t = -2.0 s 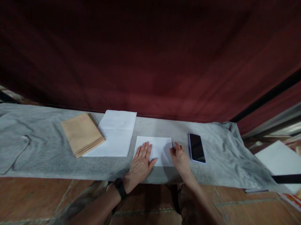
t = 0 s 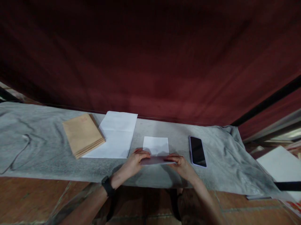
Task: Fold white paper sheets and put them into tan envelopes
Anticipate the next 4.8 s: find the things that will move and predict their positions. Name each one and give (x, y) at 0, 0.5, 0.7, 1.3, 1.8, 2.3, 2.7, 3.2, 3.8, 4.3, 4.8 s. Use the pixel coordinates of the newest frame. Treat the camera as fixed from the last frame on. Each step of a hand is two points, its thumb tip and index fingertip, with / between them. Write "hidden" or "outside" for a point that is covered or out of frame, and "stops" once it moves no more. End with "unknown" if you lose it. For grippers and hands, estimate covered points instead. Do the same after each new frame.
left hand: (144, 162)/(152, 160) (147, 160)/(149, 159) (147, 157)/(149, 156) (145, 152)/(146, 144) (144, 151)/(143, 141) (144, 151)/(142, 139) (144, 153)/(143, 141) (144, 153)/(145, 143) (155, 161)/(158, 152) (154, 166)/(158, 151) (155, 165)/(155, 151)
right hand: (167, 163)/(163, 161) (168, 160)/(164, 158) (167, 158)/(165, 157) (167, 155)/(166, 152) (167, 154)/(167, 147) (167, 154)/(168, 146) (167, 156)/(168, 148) (167, 157)/(169, 148) (167, 155)/(167, 147) (152, 162)/(153, 148) (157, 164)/(159, 151)

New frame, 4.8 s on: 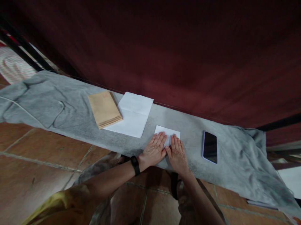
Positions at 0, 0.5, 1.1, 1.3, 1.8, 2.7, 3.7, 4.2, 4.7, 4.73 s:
left hand: (165, 149)/(167, 137) (166, 149)/(166, 136) (164, 139)/(162, 129) (166, 141)/(169, 130) (164, 138)/(165, 128) (164, 138)/(161, 126) (162, 138)/(160, 126) (163, 137)/(161, 126) (158, 144)/(166, 139) (158, 144)/(166, 139)
right hand: (168, 148)/(171, 138) (169, 148)/(175, 138) (172, 143)/(177, 136) (167, 139)/(170, 130) (167, 139)/(171, 131) (175, 140)/(181, 132) (169, 145)/(175, 135) (166, 149)/(167, 138) (170, 149)/(168, 139) (170, 149)/(168, 139)

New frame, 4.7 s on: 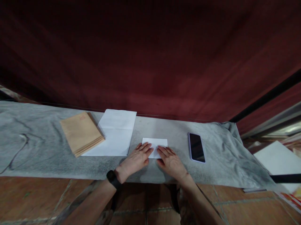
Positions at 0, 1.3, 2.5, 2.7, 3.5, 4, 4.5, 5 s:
left hand: (146, 158)/(154, 151) (144, 148)/(146, 140) (155, 160)/(150, 146) (155, 160)/(151, 146) (149, 157)/(149, 145) (148, 154)/(146, 143) (148, 153)/(146, 142) (149, 156)/(146, 144)
right hand: (159, 161)/(156, 150) (166, 148)/(168, 144) (160, 159)/(162, 147) (162, 159)/(163, 148) (154, 158)/(157, 147) (160, 155)/(165, 144) (158, 153)/(162, 143) (156, 156)/(160, 146)

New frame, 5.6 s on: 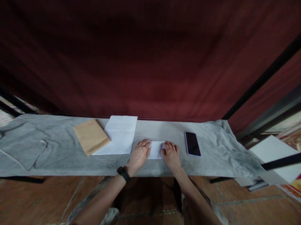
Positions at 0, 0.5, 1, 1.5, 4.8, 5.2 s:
left hand: (148, 149)/(150, 144) (147, 144)/(151, 142) (146, 153)/(150, 155) (153, 163)/(155, 155) (153, 162)/(150, 147) (156, 160)/(153, 148)
right hand: (164, 150)/(164, 144) (166, 147)/(163, 139) (169, 154)/(162, 152) (165, 153)/(159, 149) unknown

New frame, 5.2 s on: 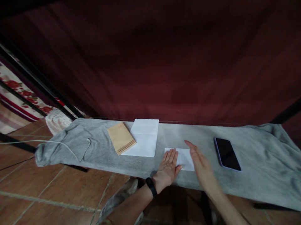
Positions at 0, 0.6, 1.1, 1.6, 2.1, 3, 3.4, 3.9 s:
left hand: (181, 167)/(178, 153) (175, 162)/(173, 150) (172, 160)/(167, 147) (175, 163)/(177, 151) (177, 163)/(171, 148) (177, 165)/(172, 149) (175, 162)/(169, 147) (182, 171)/(181, 155)
right hand: (187, 154)/(185, 145) (181, 164)/(182, 152) (186, 161)/(189, 150) (175, 162)/(175, 152) (181, 162)/(184, 150) (178, 166)/(180, 152) (182, 165)/(185, 153) (184, 165)/(186, 152)

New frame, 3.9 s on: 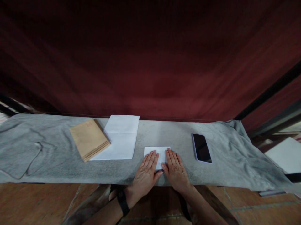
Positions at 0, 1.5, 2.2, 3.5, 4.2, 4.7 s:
left hand: (161, 172)/(160, 156) (154, 163)/(151, 148) (155, 168)/(152, 151) (156, 169)/(151, 151) (149, 158)/(153, 155) (151, 147)/(150, 148)
right hand: (163, 165)/(166, 152) (165, 164)/(168, 151) (167, 164)/(170, 151) (166, 166)/(168, 152) (170, 162)/(166, 154) (171, 151)/(170, 153)

